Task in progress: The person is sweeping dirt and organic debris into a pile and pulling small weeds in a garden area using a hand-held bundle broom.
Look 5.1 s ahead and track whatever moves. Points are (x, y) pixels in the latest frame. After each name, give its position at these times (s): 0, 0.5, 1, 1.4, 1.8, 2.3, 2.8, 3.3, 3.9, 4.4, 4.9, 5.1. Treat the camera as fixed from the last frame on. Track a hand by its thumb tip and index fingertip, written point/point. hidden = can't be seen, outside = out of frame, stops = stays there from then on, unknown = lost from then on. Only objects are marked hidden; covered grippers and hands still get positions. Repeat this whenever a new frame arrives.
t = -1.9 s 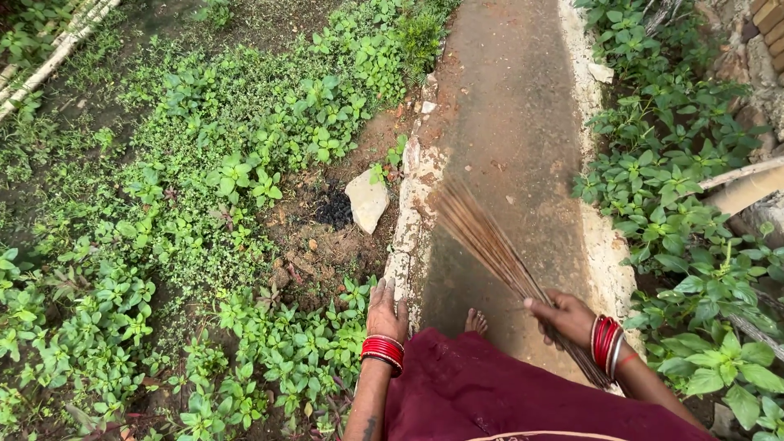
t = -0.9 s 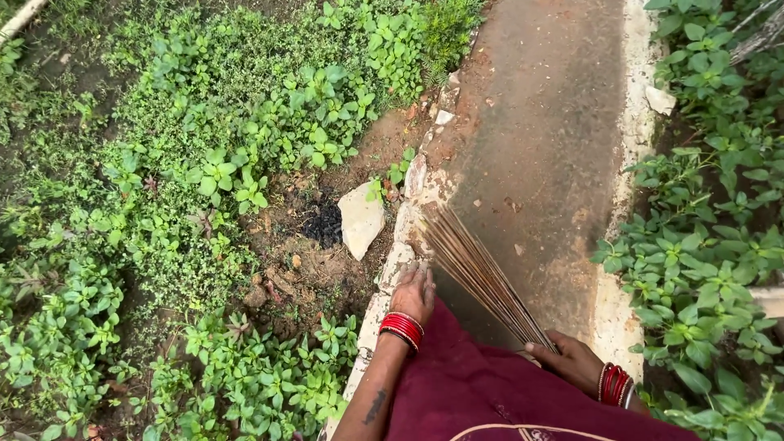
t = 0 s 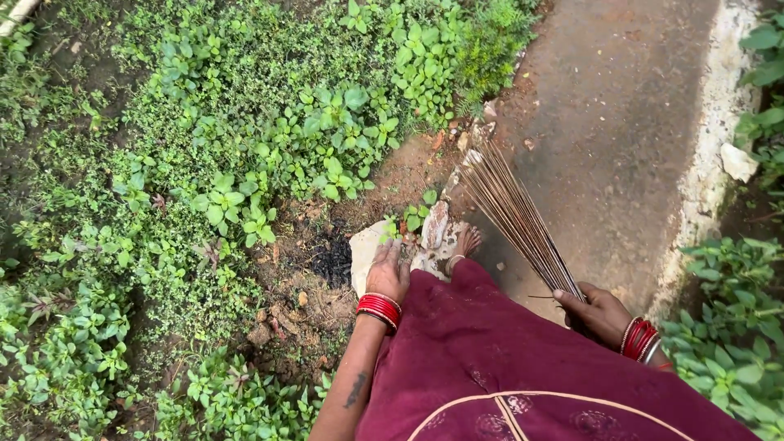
stick bundle broom: (529, 235) (512, 101) (474, 47) (431, 45) (407, 9) outside outside outside outside outside outside outside
left hand: (406, 263)/(396, 239) (420, 140)/(411, 120) (411, 41)/(408, 24) (372, 9)/outside outside outside outside outside outside outside outside outside
right hand: (559, 294)/(562, 307) (540, 134)/(541, 147) (490, 83)/(494, 97) (434, 71)/(442, 89) (408, 36)/(425, 50) outside/(419, 16) outside outside outside outside outside outside

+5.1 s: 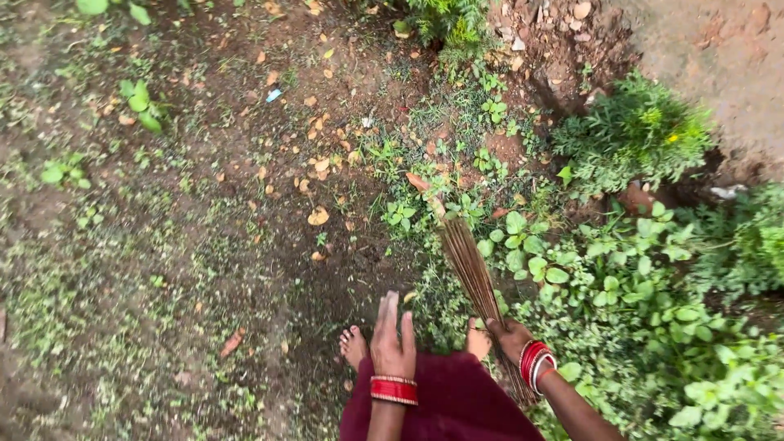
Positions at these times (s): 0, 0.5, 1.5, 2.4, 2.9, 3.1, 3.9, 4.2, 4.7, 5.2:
stick bundle broom: (484, 306) (409, 250) (529, 226) (545, 247) (518, 230) (466, 227) (560, 217) (521, 200) (488, 209) (482, 207)
large broad brown dry leaf: (425, 192) (439, 180) (468, 155) (483, 181) (414, 179) (346, 187) (339, 185) stops
left hand: (406, 313)/(391, 292) (363, 263)/(356, 246) (418, 197)/(417, 183) (429, 201)/(432, 190) (426, 207)/(431, 193) (426, 212)/(426, 203) (429, 216)/(426, 198) (433, 217)/(431, 200) (431, 208)/(425, 192) (424, 203)/(418, 188)
right hand: (488, 318)/(503, 318) (423, 274)/(433, 272) (544, 270)/(561, 256) (550, 285)/(567, 274) (523, 247)/(530, 234) (490, 250)/(494, 237) (557, 228)/(571, 223) (525, 223)/(535, 217) (485, 214)/(483, 220) (475, 208)/(470, 213)

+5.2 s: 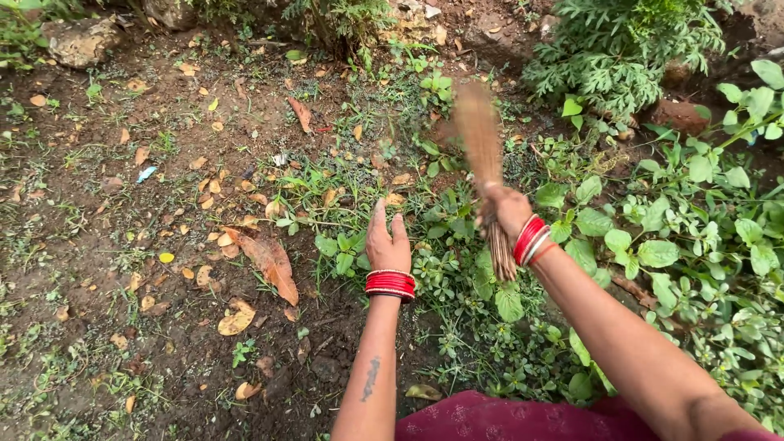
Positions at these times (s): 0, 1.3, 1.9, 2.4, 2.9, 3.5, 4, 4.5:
stick bundle broom: (488, 181) (423, 116) (350, 142) (369, 102) (363, 124) (342, 101) (344, 85) (305, 109)
small reddish-brown dry leaf: (300, 114) (300, 114) (256, 153) stops
left hand: (395, 216)/(378, 199) (320, 213)/(304, 196) (314, 219)/(300, 205) (299, 223)/(285, 209) (317, 228)/(302, 214) (312, 236)/(297, 220) (311, 241)/(298, 227) (310, 232)/(296, 218)
right hand: (478, 187)/(473, 200) (415, 119)/(417, 134) (361, 139)/(363, 152) (364, 110)/(369, 125) (360, 126)/(366, 142) (341, 105)/(349, 119) (374, 105)/(377, 99) (340, 118)/(332, 97)

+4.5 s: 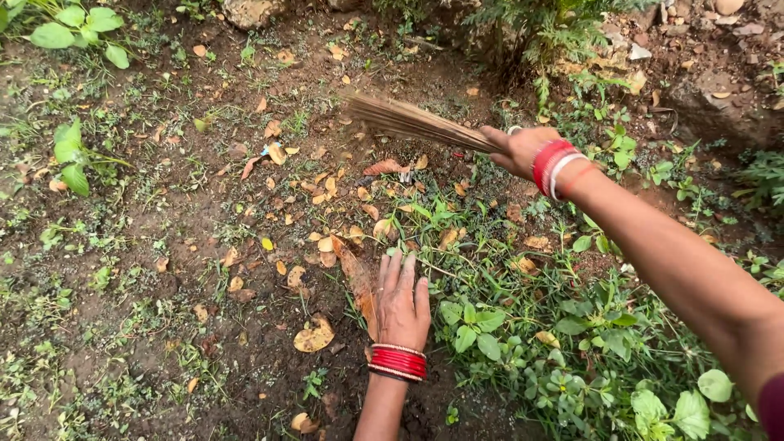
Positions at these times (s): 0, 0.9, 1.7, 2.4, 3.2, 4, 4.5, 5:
stick bundle broom: (453, 135) (527, 320) (539, 401) (450, 404) (456, 338) outside outside outside
left hand: (421, 280)/(410, 256) (384, 266)/(365, 245) (380, 262)/(369, 254) (382, 232)/(378, 218) (358, 215)/(357, 196) (387, 213)/(382, 206) (487, 296)/(485, 257) (469, 344)/(472, 322)
right hand: (491, 156)/(487, 128) (534, 319)/(528, 336) (544, 403)/(534, 417) (445, 400)/(442, 397) (452, 346)/(451, 348) outside outside outside

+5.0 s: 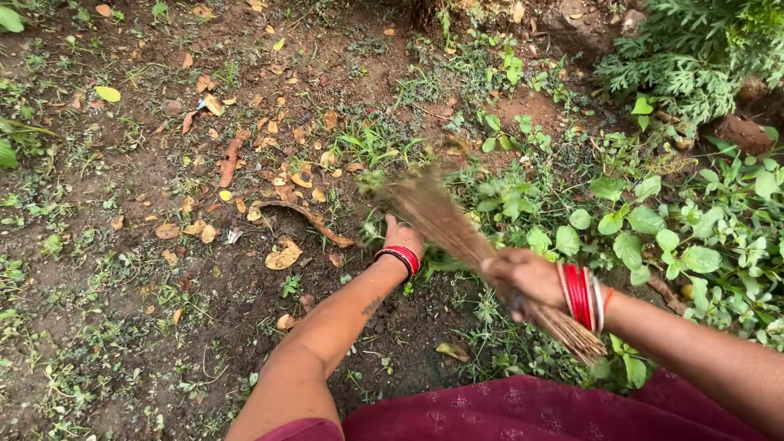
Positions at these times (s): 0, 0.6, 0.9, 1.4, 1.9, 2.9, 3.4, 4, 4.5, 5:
stick bundle broom: (490, 263) (562, 282) (560, 332) (518, 350) (655, 320) outside (750, 320) (746, 267) (713, 271) (727, 235)
long narrow brown dry leaf: (665, 293) (665, 293) (665, 293) (665, 293) (665, 293) (654, 284) hidden hidden (251, 203) (251, 203)
left hand: (413, 237)/(413, 221) (418, 230)/(415, 215) (398, 246)/(393, 244) (389, 234)/(385, 241) (386, 243)/(386, 240) (677, 308)/(668, 275) (640, 315)/(629, 291) (360, 150)/(363, 144) (526, 196)/(521, 182) (540, 234)/(546, 224)
right hand: (485, 265)/(483, 275) (545, 273)/(551, 287) (543, 312)/(540, 336) (517, 343)/(501, 357) (637, 300)/(636, 307) outside (740, 308)/(711, 314) (738, 264)/(722, 277) (709, 266)/(693, 278) (726, 227)/(707, 245)

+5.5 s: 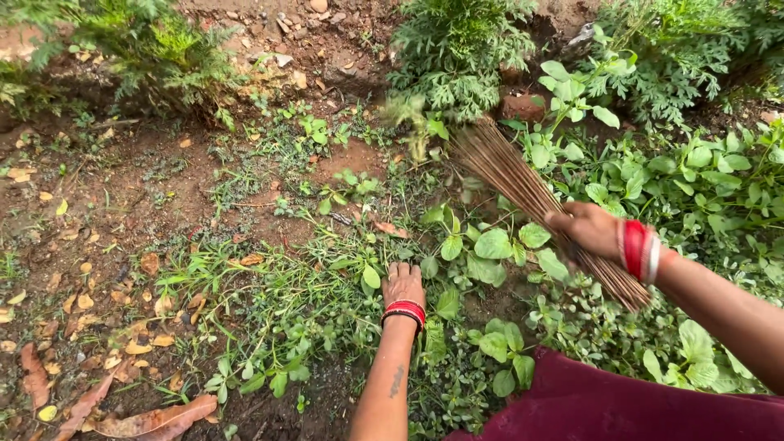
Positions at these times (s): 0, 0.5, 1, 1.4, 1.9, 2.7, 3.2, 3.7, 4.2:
stick bundle broom: (551, 212) (499, 195) (555, 200) (507, 194) (520, 201) (461, 172) (450, 220) (389, 238) (401, 187)
short tan ridged stalk piece: hidden hidden hidden hidden (352, 163) (352, 163) (352, 163) (306, 187) hidden
left hand: (414, 284)/(413, 271) (417, 295)/(412, 271) (417, 219)/(415, 191) (441, 198)/(419, 155) (426, 240)/(428, 240) (413, 271)/(416, 261) (419, 289)/(417, 267) (418, 299)/(421, 289) (414, 319)/(413, 307)
right hand: (542, 214)/(551, 216) (497, 195)/(494, 208) (549, 199)/(547, 210) (514, 194)/(511, 210) (513, 194)/(519, 193) (431, 230)/(426, 241) (452, 214)/(454, 233) (397, 253)/(399, 263) (394, 190)/(398, 205)

